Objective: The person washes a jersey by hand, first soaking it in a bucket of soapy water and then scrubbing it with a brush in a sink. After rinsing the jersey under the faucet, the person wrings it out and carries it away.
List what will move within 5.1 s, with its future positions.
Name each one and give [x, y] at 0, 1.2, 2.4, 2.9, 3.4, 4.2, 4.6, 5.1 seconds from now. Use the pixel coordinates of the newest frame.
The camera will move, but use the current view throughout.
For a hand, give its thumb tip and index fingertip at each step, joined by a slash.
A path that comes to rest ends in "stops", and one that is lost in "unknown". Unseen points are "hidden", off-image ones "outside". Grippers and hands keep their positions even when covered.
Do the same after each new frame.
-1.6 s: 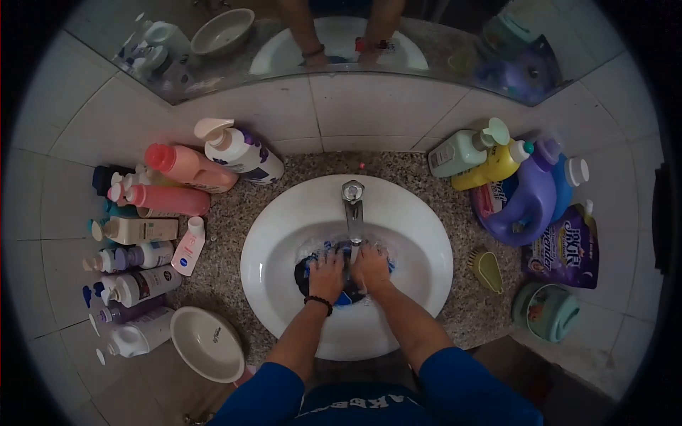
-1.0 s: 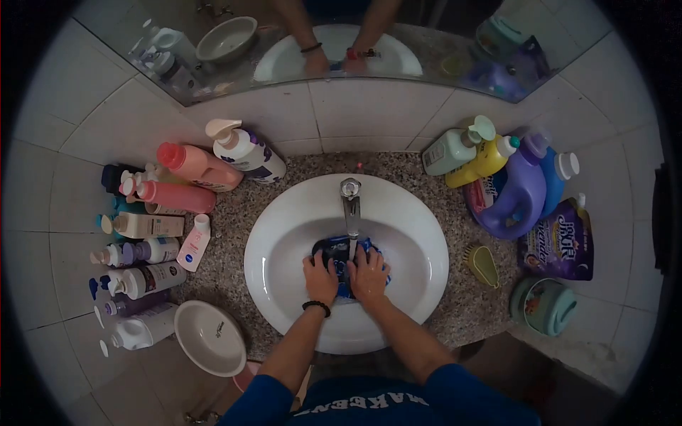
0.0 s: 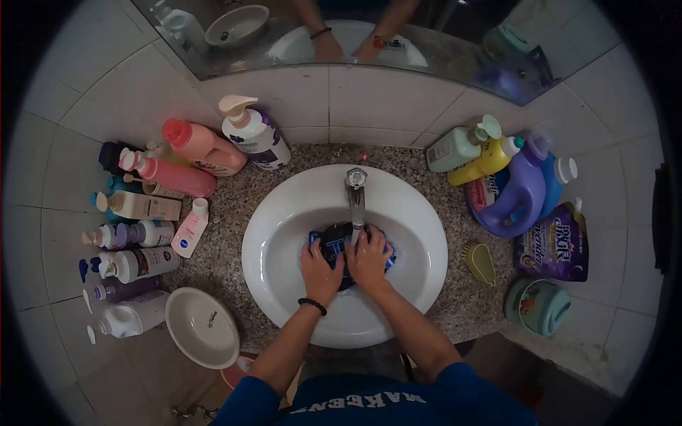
black and blue jersey: [345, 250] [343, 256] [344, 258] [343, 266] [338, 255] [340, 274] [346, 258] [339, 269]
left hand: [339, 256]/[325, 244] [328, 253]/[318, 243] [329, 250]/[321, 240] [337, 246]/[347, 253] [329, 250]/[320, 242] [333, 238]/[344, 251] [339, 266]/[331, 245] [330, 243]/[340, 247]
right hand: [354, 243]/[359, 227] [365, 251]/[369, 242] [353, 243]/[357, 235] [344, 239]/[344, 251] [349, 245]/[357, 233] [353, 240]/[350, 253] [343, 251]/[350, 238] [348, 237]/[349, 245]

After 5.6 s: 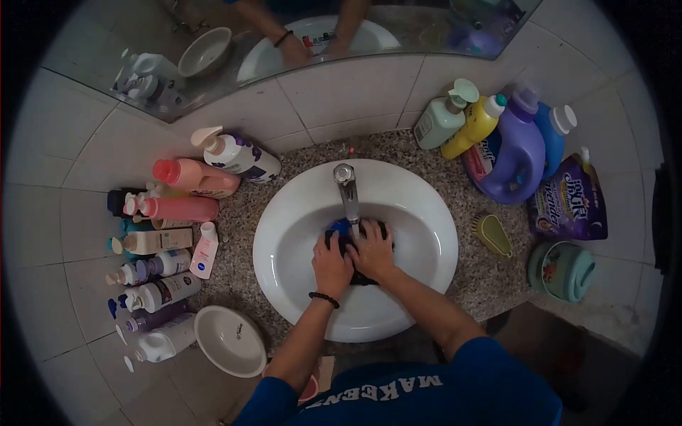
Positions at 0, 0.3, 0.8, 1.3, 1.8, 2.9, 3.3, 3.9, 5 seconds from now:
black and blue jersey: [353, 249] [357, 259] [351, 267] [352, 251] [334, 262] [349, 242] [355, 267] [358, 247] [353, 249]
left hand: [348, 252]/[338, 235] [346, 254]/[339, 238] [339, 236]/[349, 237] [351, 267]/[343, 240] [333, 245]/[333, 242] [348, 259]/[343, 237] [344, 234]/[349, 237] [345, 259]/[339, 240] [340, 260]/[332, 240]
right hand: [355, 243]/[356, 230] [350, 240]/[352, 232] [346, 228]/[350, 234] [356, 253]/[352, 233] [339, 242]/[344, 245] [352, 243]/[357, 230] [349, 229]/[355, 243] [354, 254]/[354, 234] [354, 245]/[354, 233]

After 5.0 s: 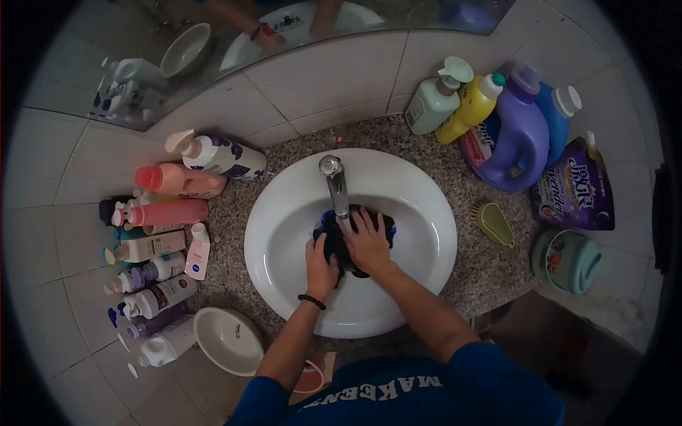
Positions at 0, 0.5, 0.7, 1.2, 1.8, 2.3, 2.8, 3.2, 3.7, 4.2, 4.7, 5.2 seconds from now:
black and blue jersey: [346, 243] [346, 245] [334, 263] [350, 255] [339, 251] [339, 250] [339, 243] [356, 241] [342, 245] [355, 251] [354, 250] [339, 286]
left hand: [334, 255]/[324, 234] [336, 238]/[328, 229] [329, 236]/[338, 233] [331, 242]/[335, 239] [332, 241]/[325, 231] [320, 246]/[315, 239] [351, 268]/[327, 246] [324, 256]/[316, 248] [345, 173]/[328, 163] [335, 222]/[333, 208] [311, 256]/[313, 245] [349, 292]/[343, 269]
right hand: [347, 238]/[347, 226] [340, 227]/[346, 217] [338, 234]/[344, 236] [351, 224]/[355, 217] [341, 224]/[345, 216] [355, 239]/[369, 217] [348, 223]/[351, 218] [338, 264]/[340, 231] [343, 247]/[349, 218] [375, 262]/[385, 245] [398, 239]/[399, 236] [344, 296]/[351, 287]

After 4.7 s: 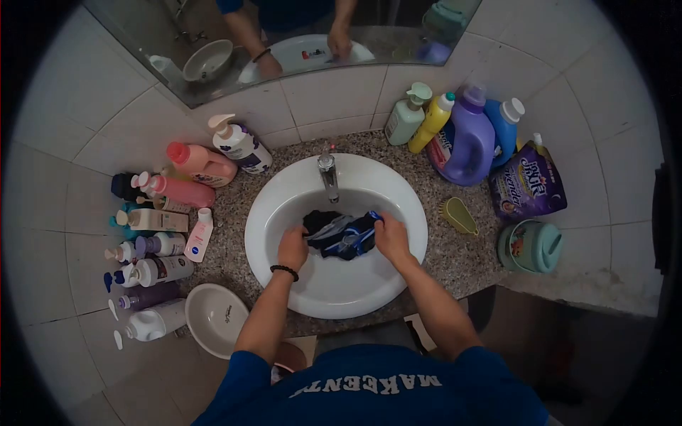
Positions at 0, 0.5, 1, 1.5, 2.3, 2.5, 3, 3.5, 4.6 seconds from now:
black and blue jersey: [341, 234] [332, 246] [336, 270] [336, 269] [326, 293] [331, 268] [328, 276] [303, 347] [276, 220]
left hand: [303, 242]/[306, 233] [339, 253]/[334, 235] [264, 255]/[266, 236] [303, 279]/[300, 259] [313, 275]/[307, 242] [316, 258]/[304, 242] [230, 248]/[234, 249] [76, 256]/[79, 286] [358, 271]/[336, 228]
right hand: [378, 221]/[378, 220] [336, 251]/[342, 244] [381, 247]/[376, 228] [359, 235]/[373, 214] [333, 254]/[324, 255] [327, 280]/[325, 276] [440, 231]/[433, 196] [614, 153]/[607, 119] unknown

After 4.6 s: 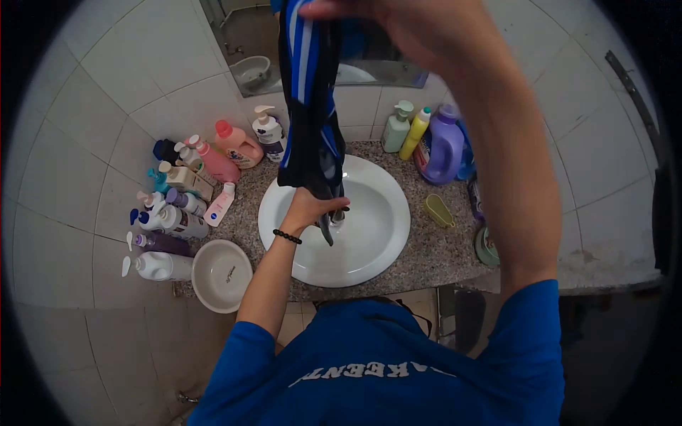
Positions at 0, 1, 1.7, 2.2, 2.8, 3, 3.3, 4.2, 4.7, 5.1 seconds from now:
black and blue jersey: [312, 117] [340, 208] [355, 202] [338, 201] [341, 184] [348, 189] [351, 211] [329, 218] [318, 207] [327, 207]
left hand: [347, 204]/[335, 177] [339, 204]/[328, 186] [336, 204]/[324, 191] [342, 218]/[332, 184] [357, 211]/[349, 186] [342, 199]/[338, 183] [341, 201]/[348, 193] [325, 221]/[326, 217] [332, 223]/[332, 215] [349, 219]/[346, 207]
right hand: [333, 10]/[335, 1] [341, 205]/[341, 188] [395, 220]/[400, 191] [338, 200]/[342, 170] [341, 182]/[334, 145] [361, 195]/[359, 160] [375, 190]/[327, 217] [338, 227]/[339, 208] [340, 221]/[341, 210] [338, 242]/[326, 232]

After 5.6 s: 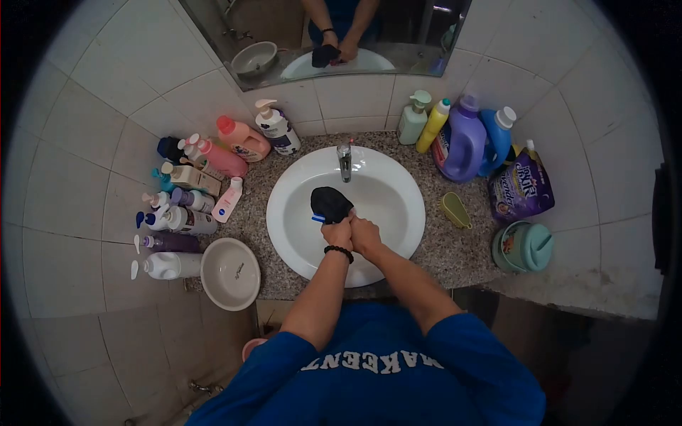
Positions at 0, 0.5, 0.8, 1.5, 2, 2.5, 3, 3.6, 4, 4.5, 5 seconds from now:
black and blue jersey: [332, 208] [334, 217] [359, 212] [357, 232] [344, 244] [335, 235] [313, 225] [490, 330] [542, 373] [588, 356] [624, 324]
left hand: [353, 210]/[342, 209] [354, 228]/[343, 209] [348, 237]/[329, 197] [341, 231]/[348, 217] [354, 252]/[355, 239] [341, 242]/[345, 231] [331, 235]/[334, 234] [483, 359]/[482, 340] [542, 381]/[543, 370] [566, 339]/[558, 339] [604, 310]/[604, 305]
right hand: [348, 232]/[354, 226] [353, 251]/[338, 229] [367, 244]/[345, 224] [376, 258]/[366, 232] [347, 220]/[339, 216] [336, 213]/[332, 209] [401, 245]/[409, 218] [490, 361]/[488, 354] [541, 382]/[542, 372] [592, 365]/[594, 358] [630, 323]/[629, 318]

